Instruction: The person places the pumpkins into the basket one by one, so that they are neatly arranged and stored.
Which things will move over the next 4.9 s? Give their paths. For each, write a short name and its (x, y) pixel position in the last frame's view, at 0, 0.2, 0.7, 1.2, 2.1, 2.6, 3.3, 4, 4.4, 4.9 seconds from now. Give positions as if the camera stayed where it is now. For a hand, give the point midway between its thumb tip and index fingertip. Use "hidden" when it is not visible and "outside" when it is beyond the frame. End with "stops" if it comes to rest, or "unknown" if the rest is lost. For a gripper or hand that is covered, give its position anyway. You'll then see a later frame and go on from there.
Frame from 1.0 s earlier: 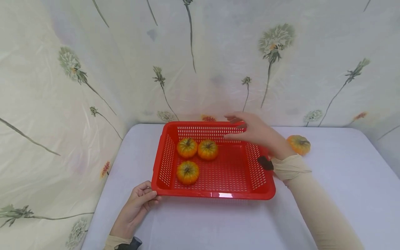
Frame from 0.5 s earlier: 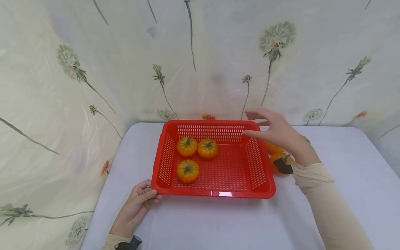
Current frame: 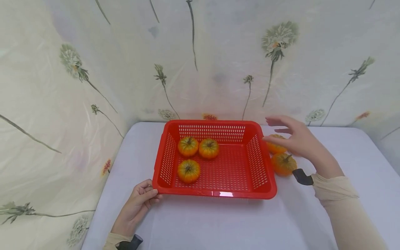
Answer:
small orange pumpkin: (284, 165) (284, 165) (284, 165) (284, 165) (284, 165) (285, 163) (289, 151) (279, 146) (268, 146) (255, 149)
right hand: (270, 129) (277, 135) (287, 152) (288, 160) (288, 161) (290, 159) (294, 150) (285, 144) (273, 144) (260, 147)

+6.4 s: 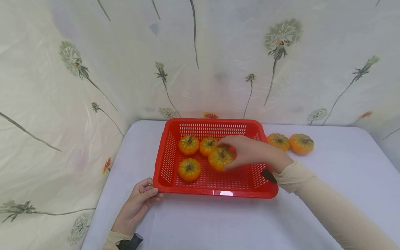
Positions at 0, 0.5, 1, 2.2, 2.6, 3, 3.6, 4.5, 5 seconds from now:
small orange pumpkin: (221, 158) (216, 165) (212, 167) stops
right hand: (226, 157) (219, 162) (217, 165) (216, 167) (216, 166) (216, 166) (224, 156) (253, 138) (269, 132)

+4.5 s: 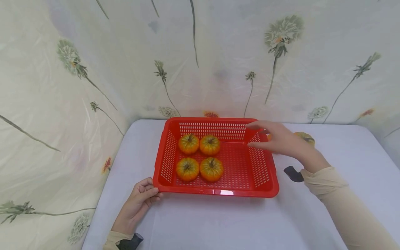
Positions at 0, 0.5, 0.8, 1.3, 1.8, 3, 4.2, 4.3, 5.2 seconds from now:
small orange pumpkin: (279, 142) (279, 142) (279, 142) (279, 142) (276, 144) (278, 141) (279, 130) (279, 130) (259, 131)
right hand: (254, 137) (270, 131) (275, 133) (279, 137) (276, 141) (279, 139) (282, 128) (282, 128) (264, 130)

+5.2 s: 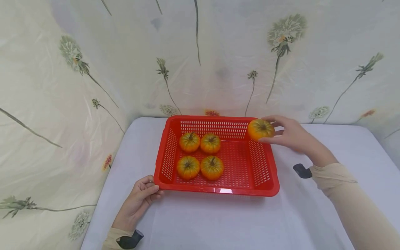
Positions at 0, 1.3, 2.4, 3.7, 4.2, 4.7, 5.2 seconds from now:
small orange pumpkin: (261, 130) (234, 133) (232, 143) stops
right hand: (265, 130) (238, 134) (233, 145) (234, 145) (232, 142) (235, 135) (245, 129)

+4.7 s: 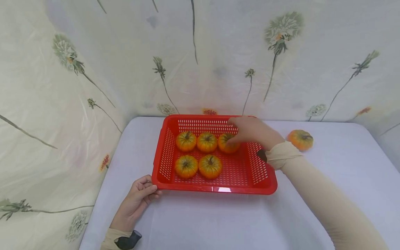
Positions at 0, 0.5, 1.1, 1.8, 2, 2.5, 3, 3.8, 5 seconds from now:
small orange pumpkin: (300, 140) (300, 140) (300, 140) (300, 140) (300, 140) (300, 141) (299, 141) (290, 132) (258, 140)
right hand: (233, 134) (242, 127) (271, 123) (298, 131) (302, 132) (305, 135) (304, 135) (295, 128) (261, 138)

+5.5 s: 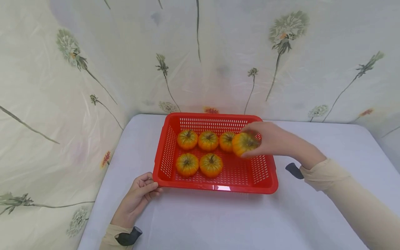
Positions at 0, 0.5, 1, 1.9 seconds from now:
small orange pumpkin: (246, 144) (234, 151) (234, 161) (233, 164)
right hand: (247, 145) (236, 151) (236, 162) (234, 164)

